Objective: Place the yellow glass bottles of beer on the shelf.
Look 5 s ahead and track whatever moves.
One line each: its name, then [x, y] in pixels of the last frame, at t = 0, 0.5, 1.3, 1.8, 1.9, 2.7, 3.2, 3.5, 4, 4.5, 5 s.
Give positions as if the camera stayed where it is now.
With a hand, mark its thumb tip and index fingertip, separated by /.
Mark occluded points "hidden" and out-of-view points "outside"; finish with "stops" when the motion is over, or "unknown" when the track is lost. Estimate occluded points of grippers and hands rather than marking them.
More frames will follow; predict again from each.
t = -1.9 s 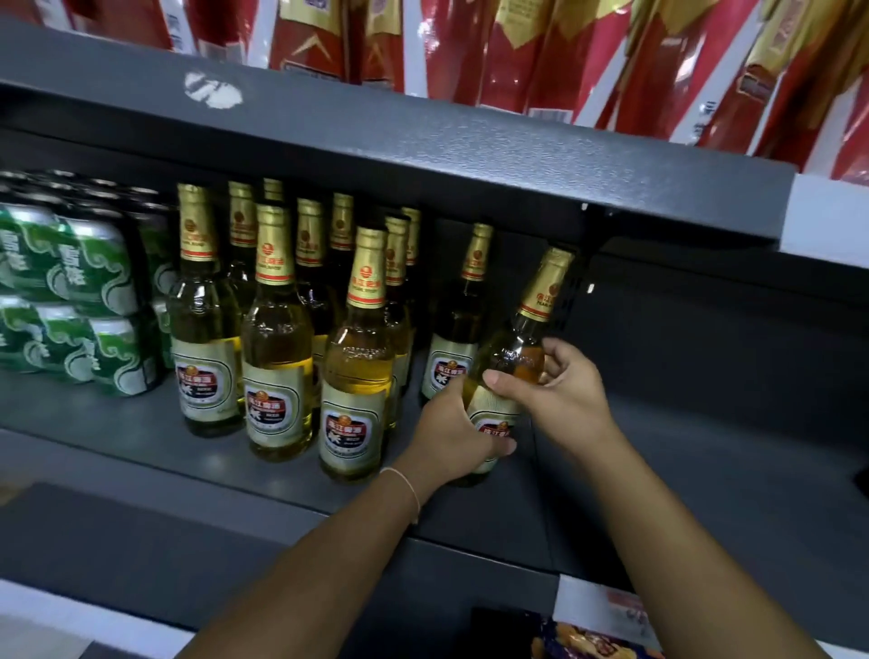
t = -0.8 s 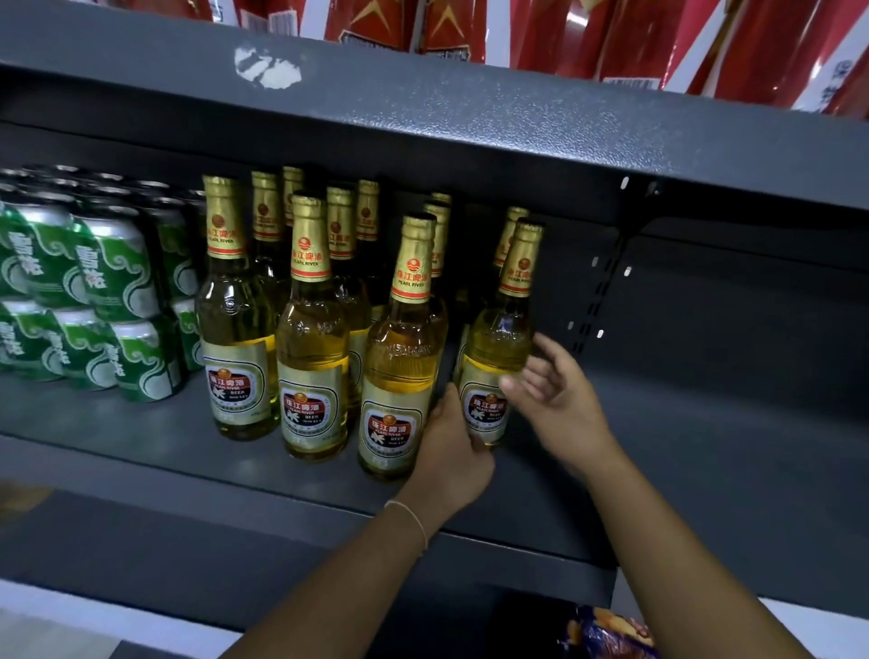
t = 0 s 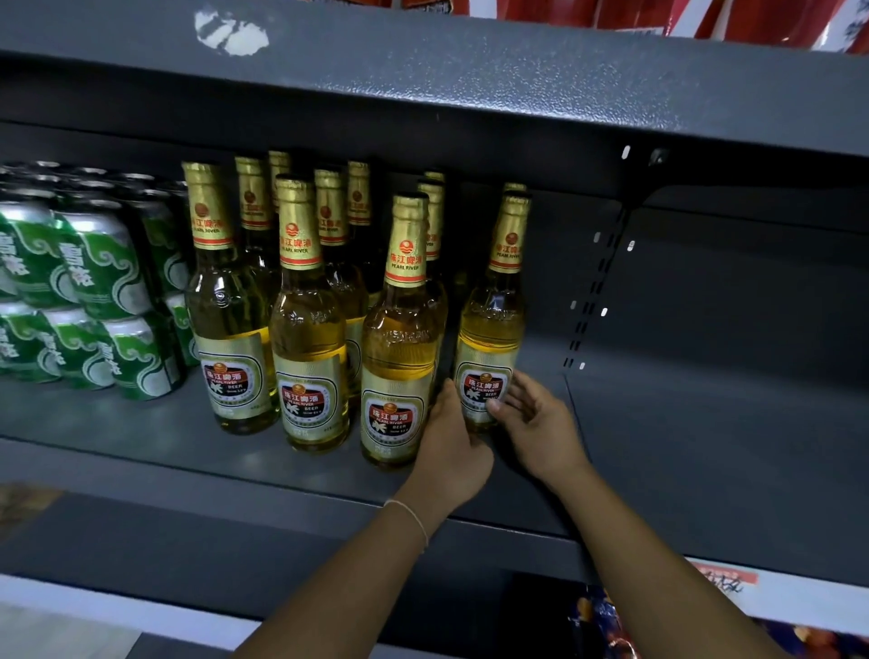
yellow glass beer bottle: hidden hidden hidden hidden outside outside outside outside outside [715, 373] [555, 363]
left hand: [473, 435]/[458, 377] [477, 433]/[449, 373] [483, 434]/[450, 373] [609, 380]/[608, 351] [678, 371]/[674, 347] outside outside outside [785, 453]/[782, 398] [674, 473]/[642, 409] [529, 456]/[517, 404]
right hand: [493, 410]/[498, 373] [491, 406]/[498, 370] [493, 402]/[499, 369] [660, 373]/[650, 357] [734, 377]/[720, 360] outside outside outside outside [660, 423]/[673, 374] [532, 423]/[547, 366]

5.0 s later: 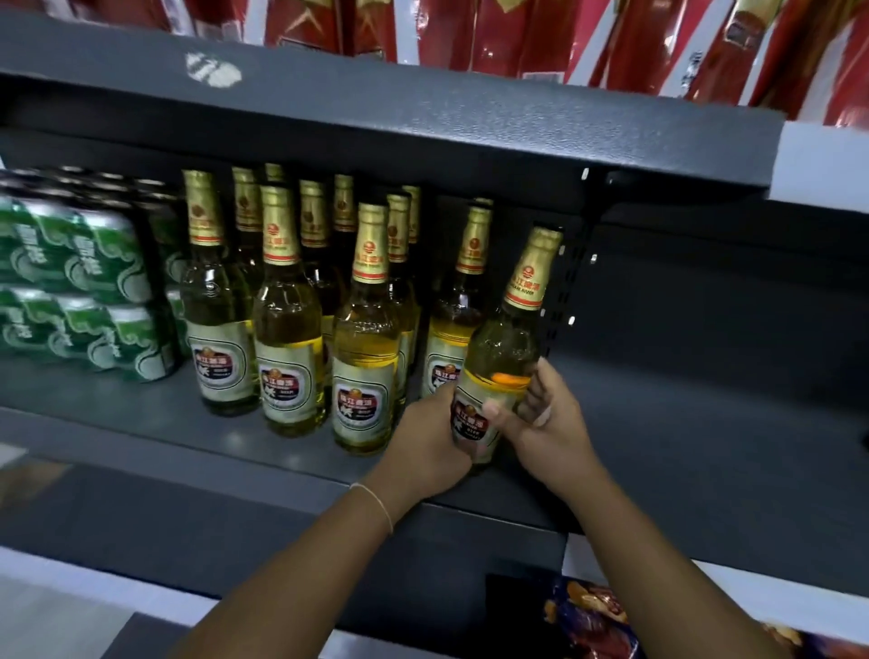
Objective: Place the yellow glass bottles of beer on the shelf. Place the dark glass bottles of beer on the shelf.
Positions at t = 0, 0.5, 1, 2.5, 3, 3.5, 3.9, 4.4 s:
yellow glass beer bottle: [500, 356] [459, 354] [454, 347] [453, 351] [452, 351] [442, 355] stops
left hand: [482, 443]/[474, 397] [456, 442]/[441, 406] [461, 444]/[426, 404] [445, 453]/[417, 409] [441, 454]/[416, 420] [535, 401]/[540, 384] [759, 412]/[760, 371] outside
right hand: [485, 412]/[501, 362] [458, 411]/[471, 357] [459, 422]/[471, 379] [451, 438]/[467, 393] [448, 431]/[461, 389] [589, 382]/[576, 366] [821, 420]/[824, 401] outside

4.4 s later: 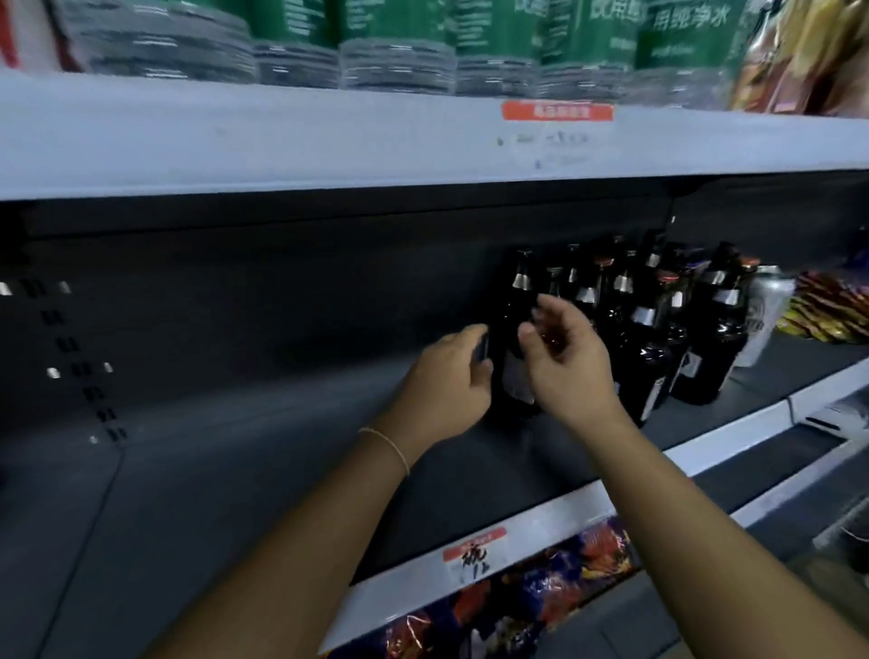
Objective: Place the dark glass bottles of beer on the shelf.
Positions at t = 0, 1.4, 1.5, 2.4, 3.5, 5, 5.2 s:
dark beer bottle with green cap: [527, 347] [410, 382] [380, 386] [162, 406] [143, 395] [123, 391] [123, 391]
left hand: [486, 357]/[485, 321] [432, 408]/[392, 379] [402, 413]/[364, 384] [156, 440]/[139, 397] [89, 428]/[103, 413] [272, 348]/[287, 338] [366, 324]/[375, 307]
right hand: [521, 326]/[533, 300] [384, 307]/[422, 311] [352, 308]/[390, 314] [177, 454]/[175, 384] [161, 443]/[173, 392] [341, 351]/[346, 330] [431, 324]/[437, 305]

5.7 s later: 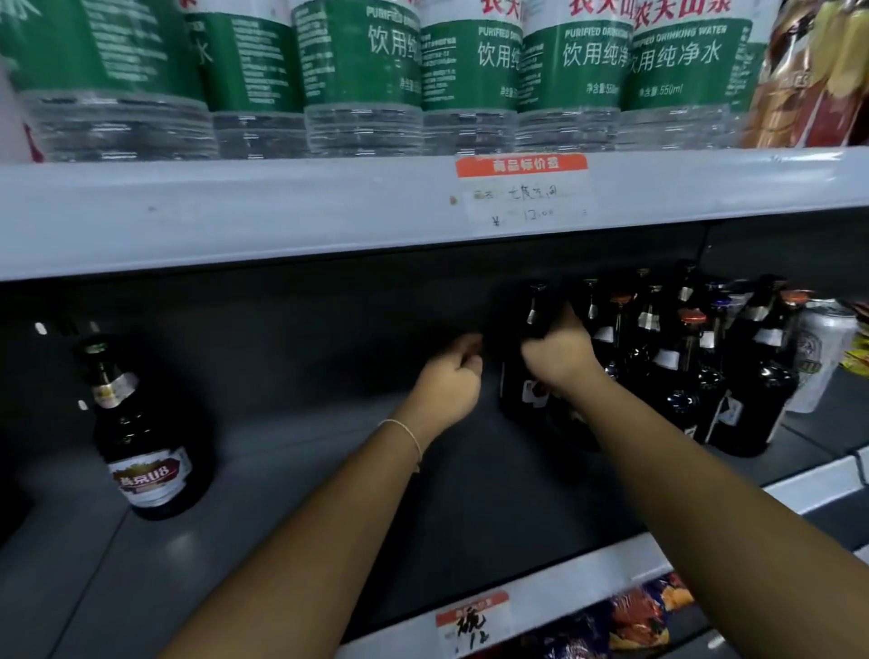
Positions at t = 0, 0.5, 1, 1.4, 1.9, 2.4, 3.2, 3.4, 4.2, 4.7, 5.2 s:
dark beer bottle with blue cap: [530, 356] [528, 360] [472, 381] [339, 419] [161, 476] [101, 496] [132, 483] [136, 480] [139, 472] [126, 475] [112, 483]
left hand: [475, 356]/[481, 335] [486, 366]/[478, 345] [472, 423]/[447, 385] [351, 471]/[329, 420] [165, 534]/[153, 477] [108, 553]/[102, 490] [87, 544]/[95, 506] [86, 541]/[100, 503] [94, 526]/[103, 492] [62, 517]/[88, 493] [156, 447]/[188, 428]
right hand: [514, 327]/[530, 313] [521, 324]/[525, 311] [451, 332]/[466, 336] [294, 363]/[319, 357] [76, 419]/[141, 424] outside/[69, 447] [141, 536]/[137, 496] [143, 536]/[140, 491] [156, 524]/[157, 481] [150, 522]/[160, 480] [261, 439]/[253, 418]

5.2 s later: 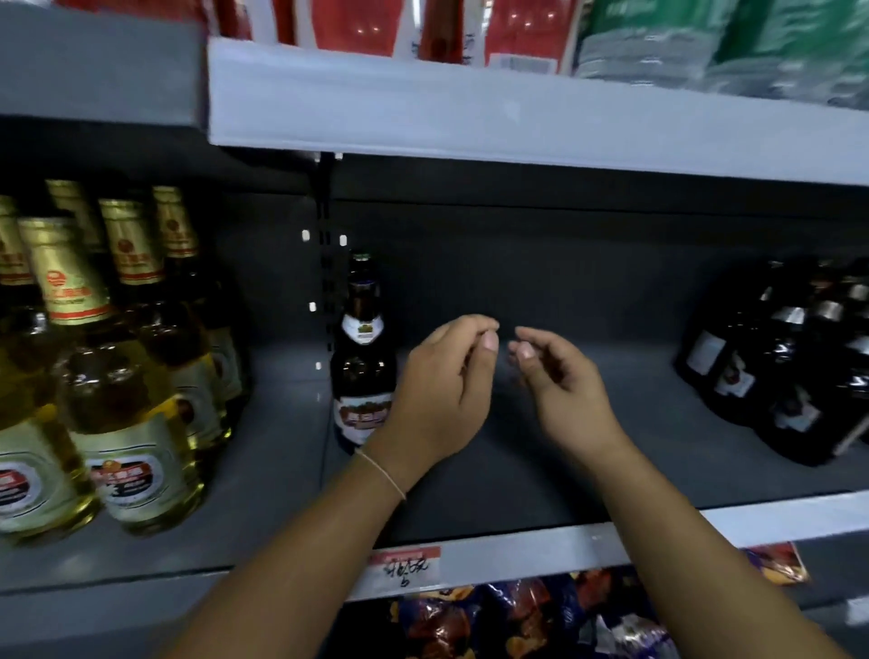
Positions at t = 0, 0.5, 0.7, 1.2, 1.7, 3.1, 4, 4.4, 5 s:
dark beer bottle with red cap: [828, 391] [828, 391] [828, 391] [846, 393] [737, 398] [379, 421] [382, 416] [380, 414] [372, 418]
left hand: [484, 336]/[494, 327] [727, 344]/[729, 321] [786, 355]/[792, 333] [809, 382]/[808, 352] [746, 444]/[733, 394] [395, 483]/[354, 423] [361, 493]/[347, 429] [357, 493]/[347, 429] [345, 487]/[346, 470]
right hand: [519, 351]/[512, 333] [810, 342]/[810, 328] outside [849, 352]/outside [767, 363]/[773, 325] [385, 394]/[374, 330] [402, 474]/[399, 417] [400, 475]/[399, 417] [413, 449]/[413, 397]

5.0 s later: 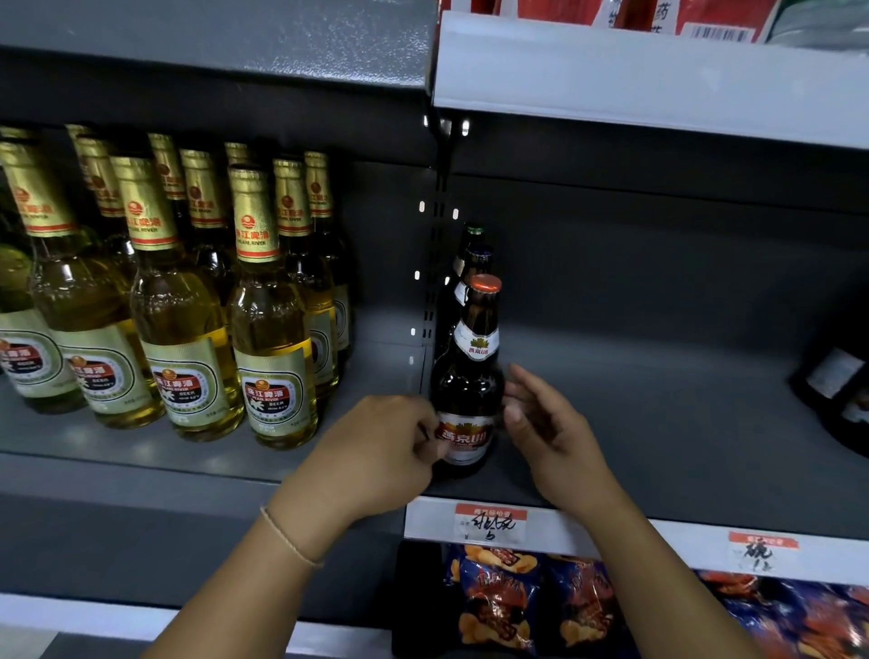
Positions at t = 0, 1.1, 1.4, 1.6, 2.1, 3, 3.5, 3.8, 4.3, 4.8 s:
dark beer bottle with red cap: outside outside outside outside outside [613, 335] [575, 324] [560, 315] [546, 309] [545, 309]
left hand: [446, 437]/[446, 424] outside outside outside [812, 409]/[763, 339] [610, 390]/[576, 339] [577, 376]/[549, 334] [562, 369]/[537, 345] [537, 379]/[522, 337] [545, 377]/[516, 336]
right hand: [509, 414]/[510, 368] outside outside outside [832, 348]/[852, 328] [607, 321]/[608, 279] [566, 340]/[575, 282] [550, 329]/[554, 294] [537, 319]/[545, 290] [536, 321]/[544, 294]

